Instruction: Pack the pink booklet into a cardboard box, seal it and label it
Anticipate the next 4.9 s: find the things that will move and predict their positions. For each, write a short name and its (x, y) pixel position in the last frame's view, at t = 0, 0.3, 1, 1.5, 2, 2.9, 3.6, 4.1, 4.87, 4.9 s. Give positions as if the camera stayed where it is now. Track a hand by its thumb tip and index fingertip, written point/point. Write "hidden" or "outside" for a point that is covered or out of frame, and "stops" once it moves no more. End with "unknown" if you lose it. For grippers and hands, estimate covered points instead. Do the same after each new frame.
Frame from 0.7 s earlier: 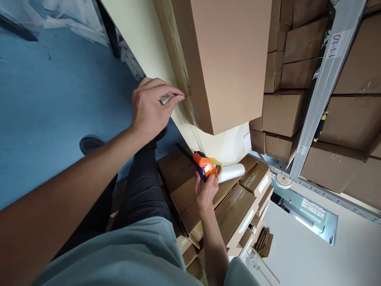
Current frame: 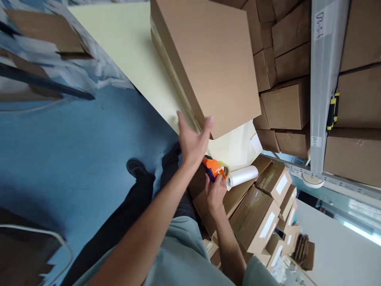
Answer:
brown cardboard box: (205, 64) (209, 63) (208, 71) (211, 70) (182, 56) (190, 73) (201, 75) (217, 88) (210, 69) (210, 69)
orange and blue tape dispenser: (214, 169) (204, 166) (201, 155) (231, 135) (212, 132) (188, 137) (193, 148) (229, 143) (213, 149) (211, 149)
left hand: (205, 118)/(182, 103) (207, 117)/(194, 88) (236, 111)/(238, 93) (226, 126)/(228, 104) (227, 85)/(229, 54) (234, 106)/(231, 100) (239, 110)/(232, 102) (229, 139)/(226, 135) (229, 119)/(230, 95) (229, 119)/(230, 95)
right hand: (208, 175)/(212, 177) (197, 174)/(203, 174) (210, 165)/(202, 157) (238, 140)/(234, 136) (220, 141)/(213, 134) (196, 147)/(187, 140) (203, 157)/(194, 148) (235, 151)/(232, 144) (221, 159)/(215, 150) (219, 159)/(212, 149)

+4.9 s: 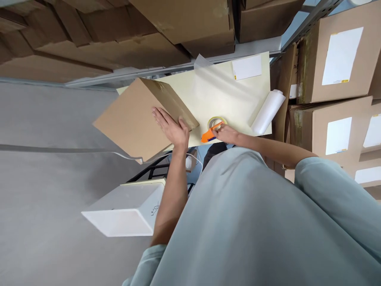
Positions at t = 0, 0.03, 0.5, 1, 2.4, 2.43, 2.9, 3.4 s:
brown cardboard box: (143, 118) (142, 118) (142, 123) (140, 125) (104, 147) (104, 147) (104, 147) (112, 135)
orange and blue tape dispenser: (213, 130) (212, 132) (215, 107) (216, 110) (142, 85) (137, 86) hidden hidden
left hand: (183, 117)/(160, 106) (182, 118)/(160, 107) (183, 130)/(168, 119) (164, 91)/(164, 86) (162, 120)/(162, 112) (153, 116)/(151, 105) unknown
right hand: (220, 132)/(214, 130) (219, 135)/(212, 132) (224, 112)/(218, 107) (221, 117)/(214, 110) (140, 94)/(152, 86) (134, 94)/(147, 83) unknown

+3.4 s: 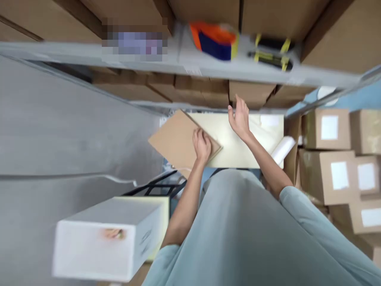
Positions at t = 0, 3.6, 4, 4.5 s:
brown cardboard box: (180, 141) (206, 141) (211, 142) (205, 138)
left hand: (205, 135)/(204, 129) (179, 146)/(184, 142) (189, 141)/(187, 142) (258, 124)/(259, 119)
right hand: (231, 106)/(232, 95) (237, 152)/(239, 144) (232, 141)/(234, 145) (269, 125)/(266, 121)

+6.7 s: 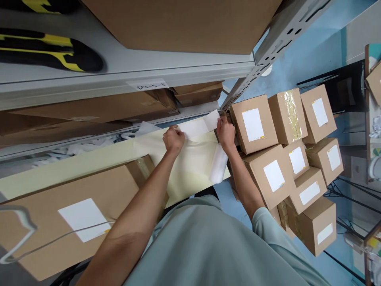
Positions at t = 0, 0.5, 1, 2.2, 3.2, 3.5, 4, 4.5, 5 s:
white label with yellow mark: (211, 121) (214, 122) (223, 144) outside hidden outside outside outside outside
left hand: (179, 133)/(177, 127) (202, 132)/(204, 120) (206, 137)/(206, 121) unknown
right hand: (219, 120)/(220, 121) (222, 122)/(223, 125) (227, 147)/(225, 150) unknown

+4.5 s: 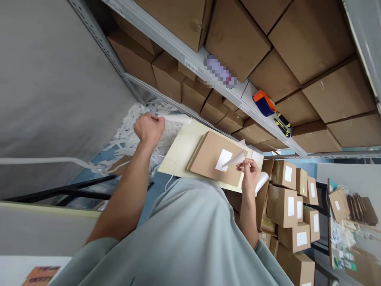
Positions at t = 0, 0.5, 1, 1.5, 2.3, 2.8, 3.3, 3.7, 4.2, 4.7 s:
white label with yellow mark: (235, 160) (233, 156) (239, 161) (242, 157) (238, 170) (237, 160) (232, 162) (227, 162) stops
white label backing paper: (175, 118) (156, 100) hidden hidden hidden hidden hidden hidden hidden hidden
left hand: (160, 119)/(159, 120) (209, 134)/(207, 129) (235, 160)/(234, 161) (242, 156)/(235, 158) (239, 161)/(234, 158) (235, 162)/(227, 163) (224, 163)/(221, 164) (220, 163)/(219, 163) stops
right hand: (245, 160)/(243, 163) (246, 158)/(243, 161) (251, 157)/(247, 161) (250, 159)/(247, 160) (248, 172)/(244, 172) (243, 162)/(241, 164) (239, 164)/(237, 166) (232, 164)/(230, 166) stops

